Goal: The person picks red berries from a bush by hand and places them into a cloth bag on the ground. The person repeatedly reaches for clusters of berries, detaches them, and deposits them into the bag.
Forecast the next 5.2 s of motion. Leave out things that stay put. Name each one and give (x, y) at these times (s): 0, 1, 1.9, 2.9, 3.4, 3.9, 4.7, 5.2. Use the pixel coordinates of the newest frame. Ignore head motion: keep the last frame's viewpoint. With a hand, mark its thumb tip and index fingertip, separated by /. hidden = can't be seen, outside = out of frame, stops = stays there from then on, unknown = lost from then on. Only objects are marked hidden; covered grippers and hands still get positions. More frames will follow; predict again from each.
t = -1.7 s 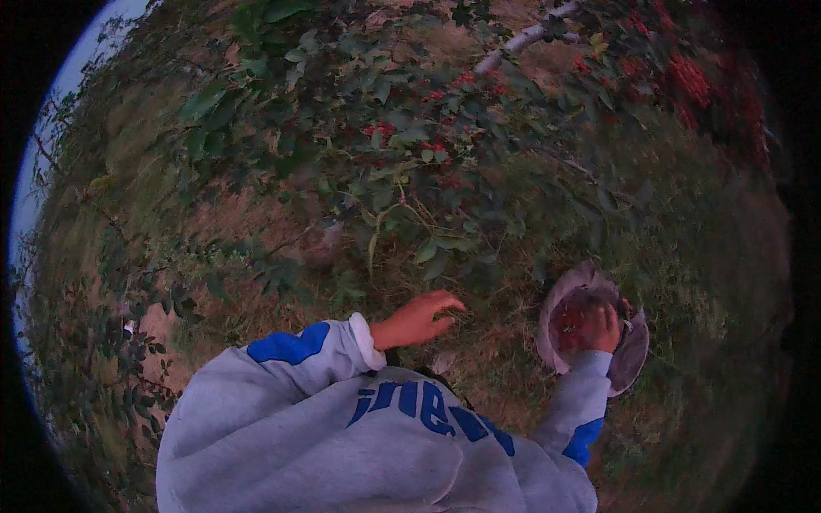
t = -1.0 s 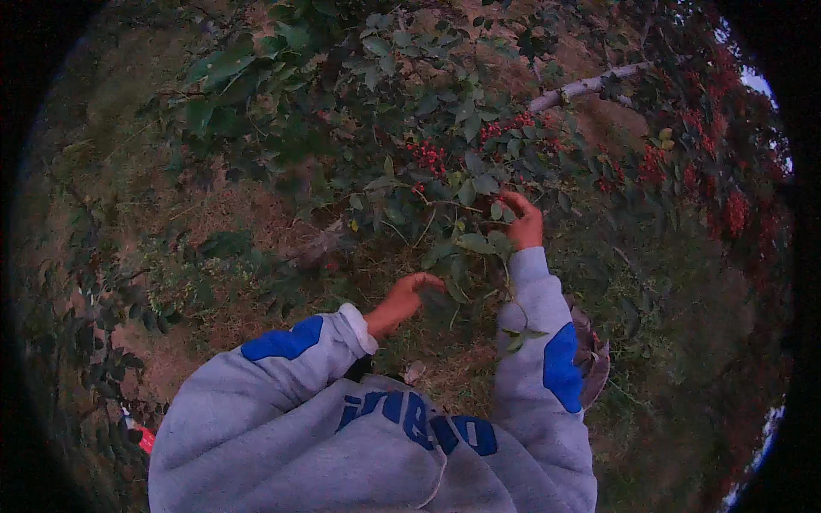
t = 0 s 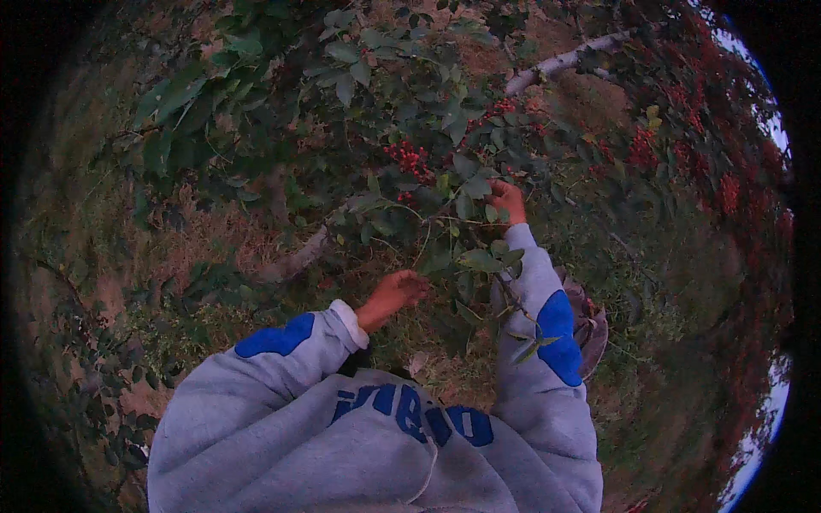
cluster of red berries: hidden hidden hidden hidden hidden (541, 257) (535, 363) (546, 378)
left hand: (419, 284)/(424, 283) (409, 290)/(415, 287) (400, 284)/(406, 281) (399, 291)/(404, 289) (398, 298)/(402, 296) (413, 316)/(419, 311) (533, 366)/(539, 347) (544, 378)/(553, 363)
right hand: (480, 195)/(480, 187) (487, 197)/(483, 193) (488, 199)/(489, 192) (480, 217)/(484, 198) (474, 209)/(480, 197) (549, 260)/(548, 257) (546, 368)/(546, 360) (561, 381)/(561, 375)

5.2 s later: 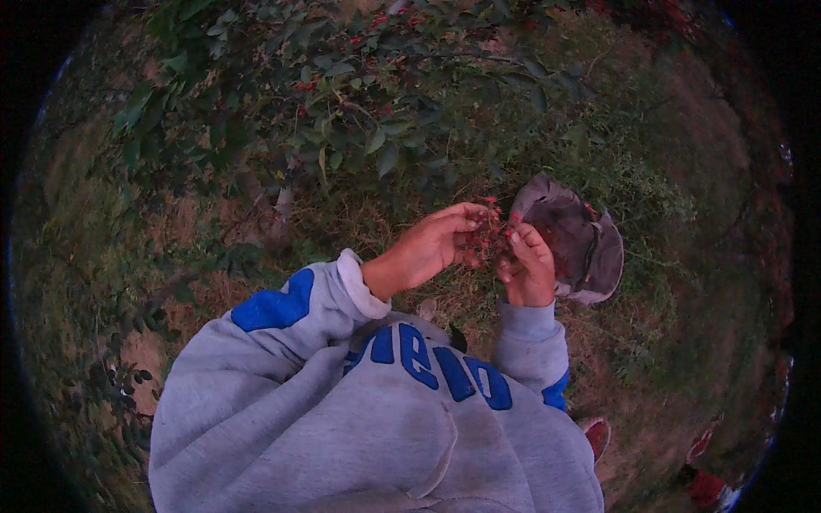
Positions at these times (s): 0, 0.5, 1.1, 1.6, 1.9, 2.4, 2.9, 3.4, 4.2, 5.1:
cluster of red berries: (490, 232) (495, 244) (509, 250) (502, 248) (500, 241) (505, 236) (527, 243) (552, 237) stops
left hand: (478, 225)/(490, 211) (475, 236)/(483, 226) (481, 248)/(490, 240) (505, 257)/(502, 246) (491, 247)/(489, 242) (504, 252)/(506, 252) (512, 247)/(514, 248) (512, 250)/(522, 245) (543, 249)/(541, 237) (527, 222)/(528, 227)
right hand: (515, 235)/(514, 229) (521, 238)/(511, 234) (541, 242)/(542, 240) (517, 244)/(515, 247) (524, 243)/(526, 244) (527, 235)/(528, 237) (546, 240)/(545, 241) (567, 232)/(560, 230) (574, 233)/(563, 212) (563, 237)/(556, 216)

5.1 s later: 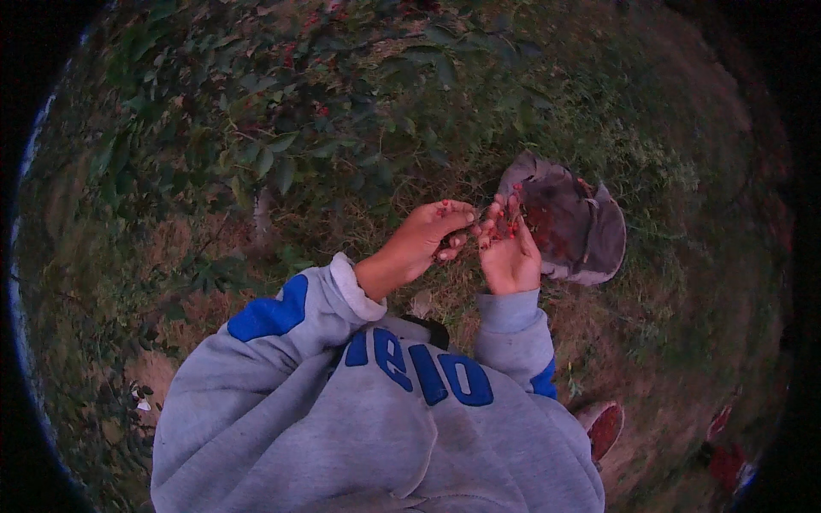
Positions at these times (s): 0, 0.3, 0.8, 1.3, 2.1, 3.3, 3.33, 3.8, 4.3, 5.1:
cluster of red berries: (507, 219) (454, 229) (449, 225) (440, 226) (441, 215) (447, 217) (447, 217) (466, 227) (440, 234) hidden
left hand: (470, 213)/(474, 217) (456, 211)/(469, 213) (449, 200)/(477, 213) (436, 198)/(453, 212) (438, 223)/(442, 217) (433, 186)/(467, 193) (433, 185)/(468, 193) (446, 211)/(464, 200) (445, 244)/(445, 230) (397, 270)/(405, 250)
right hand: (525, 223)/(515, 200) (585, 208)/(573, 198) (506, 228)/(510, 208) (446, 221)/(448, 208) (454, 218)/(453, 210) (525, 241)/(534, 224) (503, 248)/(513, 229) (481, 227)/(474, 218) (458, 241)/(456, 232) (530, 172)/(526, 165)

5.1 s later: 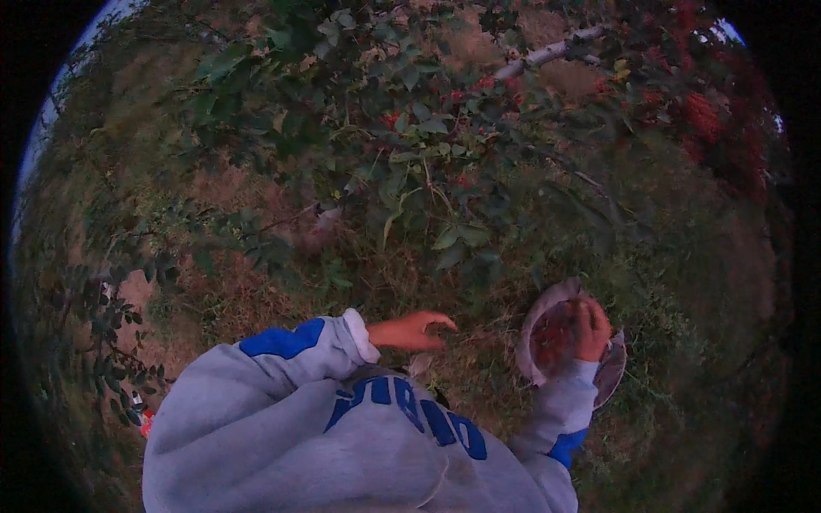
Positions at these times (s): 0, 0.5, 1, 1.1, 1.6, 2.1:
left hand: (443, 345)/(456, 330) (414, 259)/(425, 250) (431, 224)/(446, 222) (433, 221)/(448, 219) stops
right hand: (584, 313)/(583, 304) (485, 204)/(480, 191) (483, 214)/(477, 204) (485, 203)/(477, 193) (477, 190)/(478, 184) (532, 206)/(534, 203)

